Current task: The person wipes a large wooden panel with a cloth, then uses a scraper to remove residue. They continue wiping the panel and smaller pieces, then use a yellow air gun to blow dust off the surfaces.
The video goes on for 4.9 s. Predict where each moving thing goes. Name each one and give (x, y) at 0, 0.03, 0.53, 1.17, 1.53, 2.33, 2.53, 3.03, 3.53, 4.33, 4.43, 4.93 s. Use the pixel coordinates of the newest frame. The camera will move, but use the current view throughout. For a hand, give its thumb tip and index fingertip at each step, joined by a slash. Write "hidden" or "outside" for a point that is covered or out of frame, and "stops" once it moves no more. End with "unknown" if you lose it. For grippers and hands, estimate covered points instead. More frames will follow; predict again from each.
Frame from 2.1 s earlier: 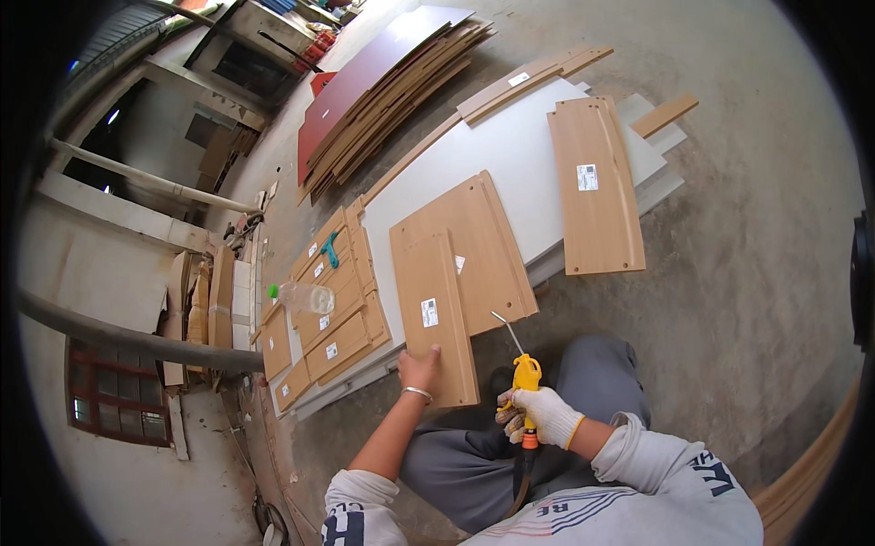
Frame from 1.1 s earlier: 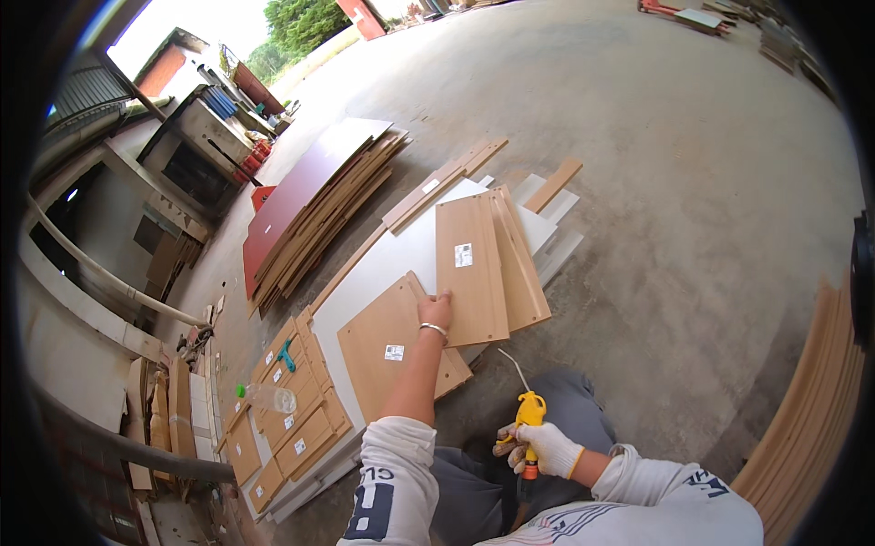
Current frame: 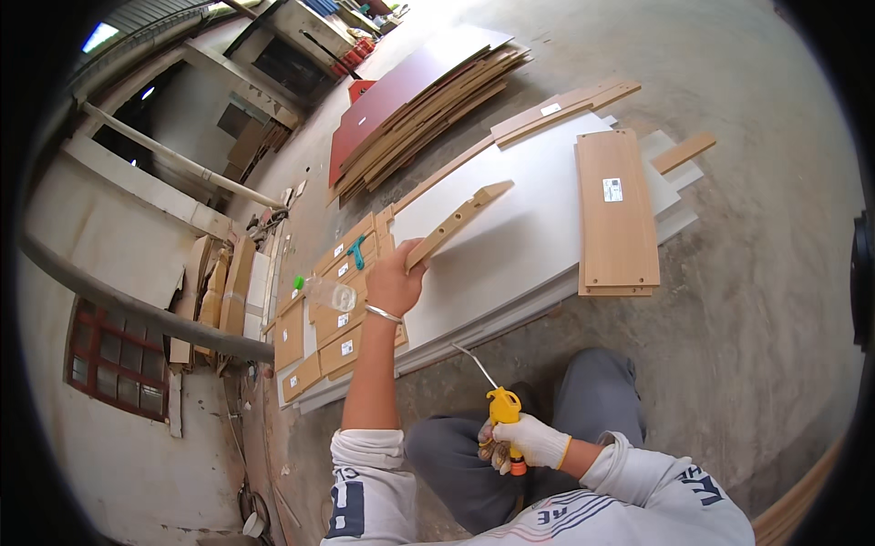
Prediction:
yellow air blow gun: (505, 408) (505, 405) (570, 384) (550, 397) (503, 393) (466, 348) (476, 340) (468, 311) (480, 299) (559, 262) (586, 261) (620, 230)
large square wooden panel: (451, 228) (459, 227) (474, 261) (474, 254) (481, 258) stops
short grooved wooden board: (344, 349) (344, 349) (344, 349) (344, 349) (338, 352) (347, 353) (351, 355) (357, 330) (408, 278) (492, 142) (508, 122) (554, 110)
left hand: (431, 273)/(430, 243) (427, 265)/(426, 236) (491, 318)/(495, 283) (490, 314)/(488, 277) (402, 339)/(383, 327) (379, 357)/(383, 357) (380, 363)/(383, 362) (383, 348)/(384, 345) (446, 309)/(442, 305) (483, 153)/(487, 151) (497, 125)/(500, 123) (549, 132)/(531, 108)
right hand: (498, 428)/(493, 432) (491, 429)/(487, 433) (553, 397)/(543, 401) (539, 418)/(528, 422) (493, 412)/(487, 419) (455, 368)/(452, 373) (464, 362)/(460, 359) (453, 336)/(451, 340) (462, 325)/(459, 328) (524, 278)/(516, 280) (553, 273)/(542, 273) (587, 231)/(579, 235)

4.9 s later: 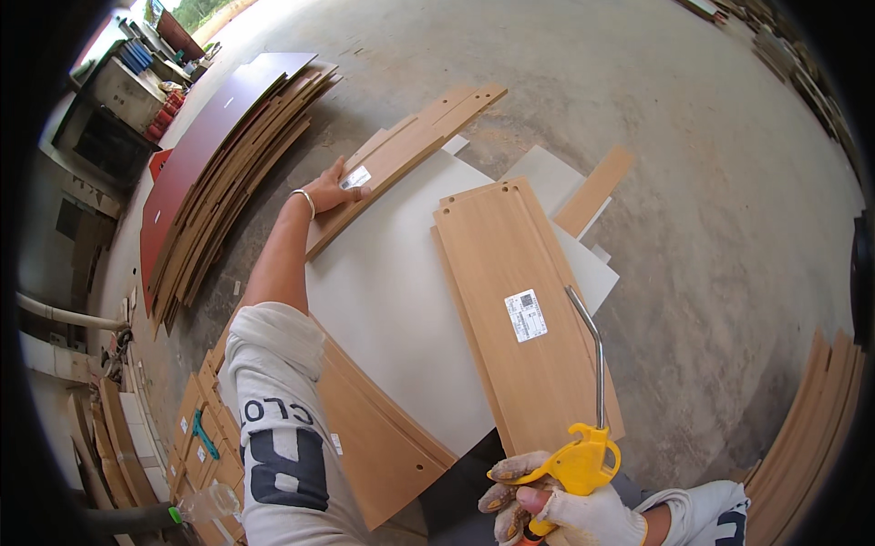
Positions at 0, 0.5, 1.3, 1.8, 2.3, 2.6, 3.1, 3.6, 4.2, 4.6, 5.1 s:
yellow air blow gun: (582, 461) (545, 500) (519, 450) (436, 457) (402, 454) (393, 458) (413, 446) (387, 472) (379, 473) (375, 469) (356, 478)
short grooved wooden board: (376, 171) (379, 173) (227, 194) (213, 188) (251, 151) (185, 236) (218, 253) (201, 304) (226, 273) (260, 238) (211, 262)
short grooved wooden board: (381, 154) (384, 152) (234, 205) (222, 192) (255, 148) (189, 237) (221, 253) (203, 304) (229, 269) (262, 234) (254, 273)
left hand: (372, 196)/(339, 158) (361, 200)/(339, 179) (263, 211)/(241, 202) (252, 203)/(225, 191) (246, 207)/(231, 181) (225, 234)/(222, 224) (267, 251)/(260, 243) (230, 283)/(227, 277) (270, 262)/(263, 249) (303, 253)/(296, 241) (206, 240)/(200, 227)
right hand: (531, 494)/(508, 475) (498, 540)/(469, 516) (487, 484)/(474, 487) (409, 485)/(408, 490) (375, 483)/(374, 488) (367, 490)/(365, 494) (378, 470)/(378, 479) (365, 500)/(370, 509) (357, 499)/(364, 510) (352, 501)/(355, 507) (336, 505)/(339, 519)

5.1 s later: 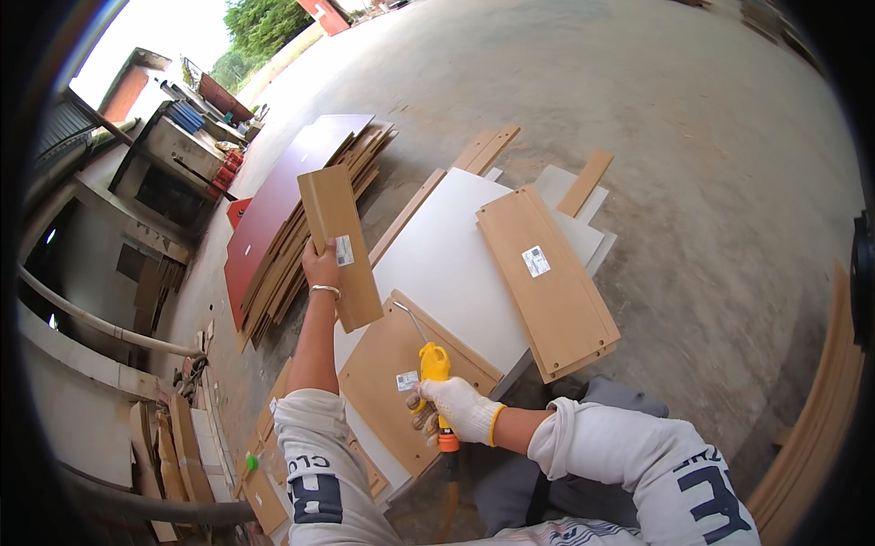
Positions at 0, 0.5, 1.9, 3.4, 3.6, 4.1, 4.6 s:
yellow air blow gun: (433, 364) (435, 381) (461, 355) (440, 364) (448, 367) (432, 370) (444, 383)
short grooved wooden board: (339, 247) (360, 285) (368, 267) (368, 286) (359, 310) (370, 311) (351, 289)
short grooved wooden board: (362, 265) (356, 291) (379, 275) (370, 282) (365, 297) (375, 301) (357, 286)
left hand: (332, 237)/(325, 231) (337, 287)/(351, 275) (345, 282)/(354, 278) (340, 280)/(366, 265) (353, 280)/(363, 267) (365, 288)/(392, 274) (334, 276)/(356, 265)
right hand: (416, 388)/(416, 402) (422, 405)/(424, 418) (440, 374)/(444, 391) (422, 389)/(427, 402) (425, 391)/(429, 403) (416, 392)/(418, 404) (425, 409)/(431, 422)

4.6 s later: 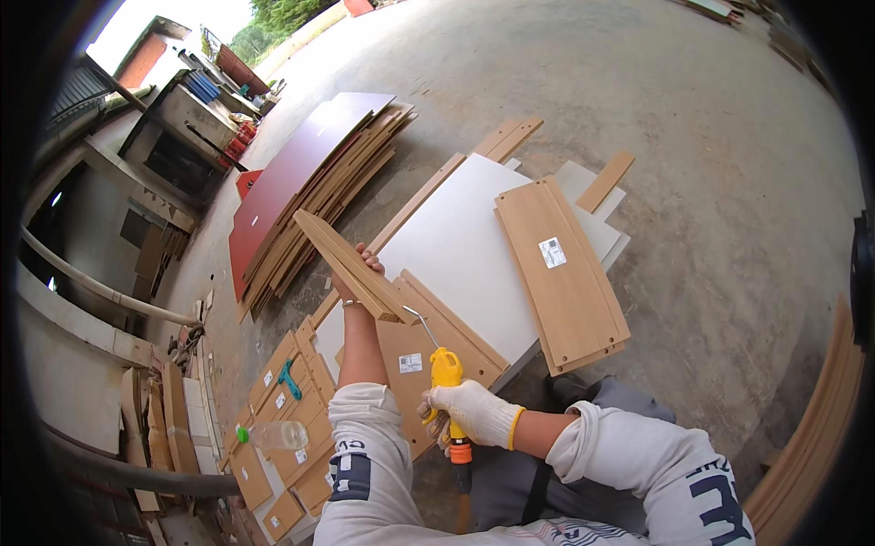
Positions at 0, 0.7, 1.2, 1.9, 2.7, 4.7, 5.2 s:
yellow air blow gun: (446, 370) (444, 362) (451, 345) (459, 358) (467, 349) (469, 375) (455, 400)
short grooved wooden board: (353, 268) (370, 266) (401, 256) (374, 244) (416, 240) (451, 241) (451, 241)
short grooved wooden board: (360, 265) (375, 262) (405, 243) (395, 260) (430, 270) (453, 247) (453, 247)
left hand: (336, 253)/(360, 244) (338, 257)/(365, 252) (395, 238)/(385, 233) (362, 242)/(362, 248) (395, 235)/(397, 236) (561, 349)/(562, 319) (364, 458)/(349, 448)
right hand: (425, 395)/(430, 410) (423, 385)/(427, 400) (423, 366)/(424, 376) (432, 382)/(434, 392) (439, 370)/(431, 372) (459, 398)/(457, 389) (454, 421)/(445, 420)

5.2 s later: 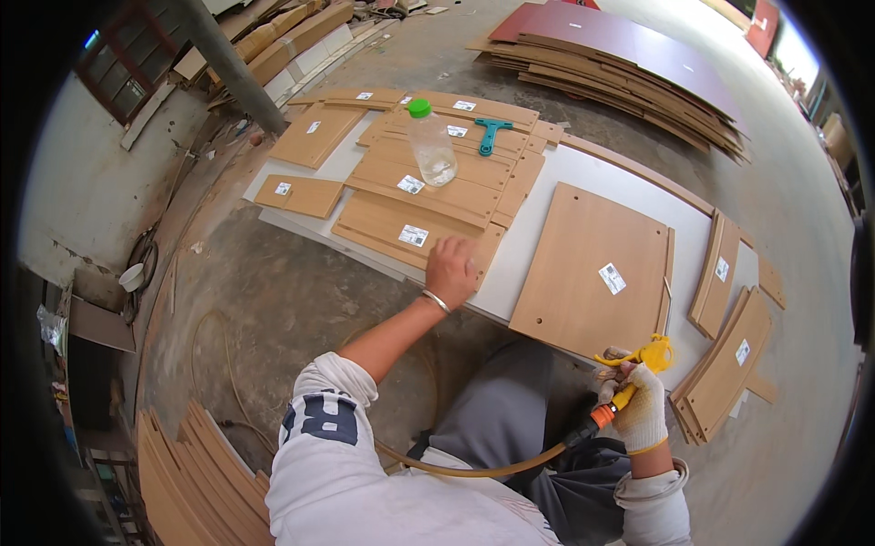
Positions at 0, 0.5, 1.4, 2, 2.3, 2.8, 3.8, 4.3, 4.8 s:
yellow air blow gun: (651, 359) (625, 361) (596, 377) (605, 374) (592, 360) (594, 346) (530, 331) stops
clear bottle with green cap: (431, 143) (440, 143) (632, 168) stops
teal scraper: (491, 132) (491, 132) (491, 132) (572, 173) (627, 239) (625, 247) stops
long narrow wooden board with holes: (418, 191) (418, 191) (418, 191) (418, 191) (418, 191) (418, 196) (421, 235) (441, 165) (440, 165)
left hand: (471, 263)/(475, 241) (456, 155)/(436, 145) (619, 188)/(605, 156) (545, 198)/(550, 181) (607, 264)/(608, 253) (482, 235)/(465, 207) (443, 279)/(445, 280) (469, 193)/(466, 205) (461, 154)/(454, 141)
right hand: (630, 368)/(614, 353) (600, 373)/(586, 362) (570, 390)/(552, 381) (576, 381)/(561, 375) (567, 370)/(549, 367) (574, 356)/(557, 357) (505, 353)/(492, 353) (505, 339)/(493, 340) (509, 343)/(500, 344)

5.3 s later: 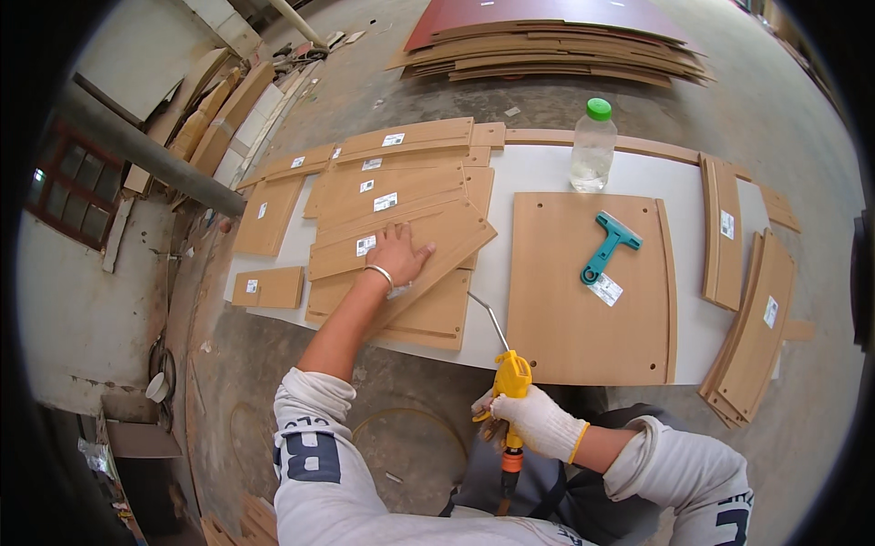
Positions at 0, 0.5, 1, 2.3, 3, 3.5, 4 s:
yellow air blow gun: (511, 377) (495, 387) (498, 387) (488, 357) (505, 340) (507, 374) (476, 409)
long grooved wooden boards: (414, 266) (414, 284) (412, 287) (400, 264) (401, 259) (426, 248) (664, 234)
left hand: (432, 246)/(406, 223) (430, 249)/(401, 238) (414, 275)/(393, 239) (415, 277)/(410, 244) (409, 270)/(409, 236) (420, 232)/(425, 177) (666, 214)/(686, 153)
right hand: (490, 404)/(481, 409) (479, 417)/(470, 417) (476, 418)/(468, 419) (467, 381)/(472, 387) (485, 375)/(485, 375) (482, 411)/(476, 412) (460, 448)/(457, 443)

